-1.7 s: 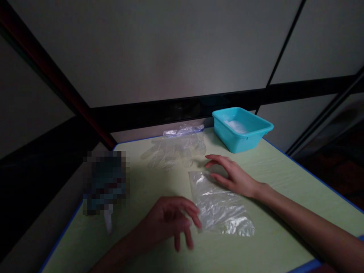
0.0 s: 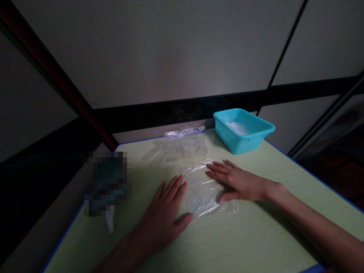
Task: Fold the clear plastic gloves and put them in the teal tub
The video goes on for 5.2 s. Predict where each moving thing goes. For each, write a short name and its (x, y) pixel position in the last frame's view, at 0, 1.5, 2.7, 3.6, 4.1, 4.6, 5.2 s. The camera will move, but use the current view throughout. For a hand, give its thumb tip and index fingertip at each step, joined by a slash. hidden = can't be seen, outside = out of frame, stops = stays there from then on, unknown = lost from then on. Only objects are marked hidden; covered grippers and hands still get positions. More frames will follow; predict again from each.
right hand: (220, 206)/(206, 173) (208, 214)/(208, 212) (207, 213)/(204, 211) (209, 214)/(203, 210) (208, 215)/(202, 209) (209, 215)/(201, 208) (208, 215)/(200, 208)

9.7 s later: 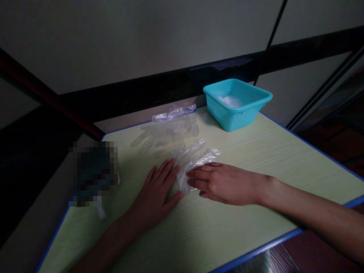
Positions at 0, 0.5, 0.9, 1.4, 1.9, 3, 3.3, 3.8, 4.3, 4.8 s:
left hand: (181, 192)/(180, 168) (181, 193)/(179, 166) (180, 192)/(182, 169) (180, 193)/(186, 178) (180, 193)/(187, 179) (180, 193)/(188, 178) (180, 194)/(188, 180) (180, 194)/(187, 182) (178, 187)/(187, 180) (179, 189)/(188, 176)
right hand: (201, 197)/(190, 186) (203, 195)/(192, 184) (201, 200)/(195, 193) (199, 193)/(204, 193) (199, 190)/(204, 190) (208, 157)/(207, 161) (203, 197)/(205, 193) (194, 189)/(199, 190) (192, 196)/(194, 187) (194, 185)/(200, 185)

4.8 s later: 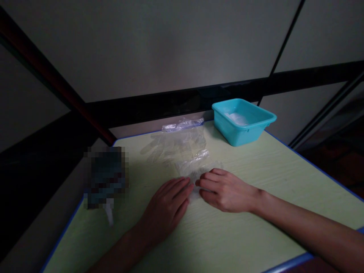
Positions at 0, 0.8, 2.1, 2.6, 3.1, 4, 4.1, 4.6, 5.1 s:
clear plastic glove: (201, 178) (196, 182) (196, 188) (195, 191) (195, 190) (193, 187) (194, 187) (202, 175) (202, 175)
left hand: (186, 199)/(195, 187) (184, 204)/(194, 200) (180, 186)/(175, 196) (177, 184)/(174, 181) (190, 205)/(192, 184) (184, 198)/(179, 174) (182, 196)/(177, 173) (183, 195)/(179, 174) (183, 195)/(183, 175)
right hand: (202, 196)/(207, 197) (214, 188)/(211, 191) (210, 167)/(205, 161) (200, 212)/(187, 179) unknown

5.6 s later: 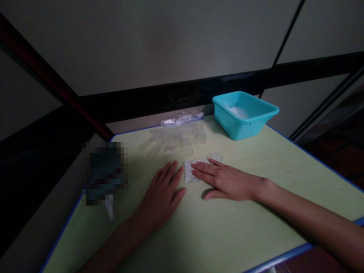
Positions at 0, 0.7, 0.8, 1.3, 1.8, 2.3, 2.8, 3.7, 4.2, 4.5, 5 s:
left hand: (184, 190)/(184, 171) (187, 197)/(191, 172) stops

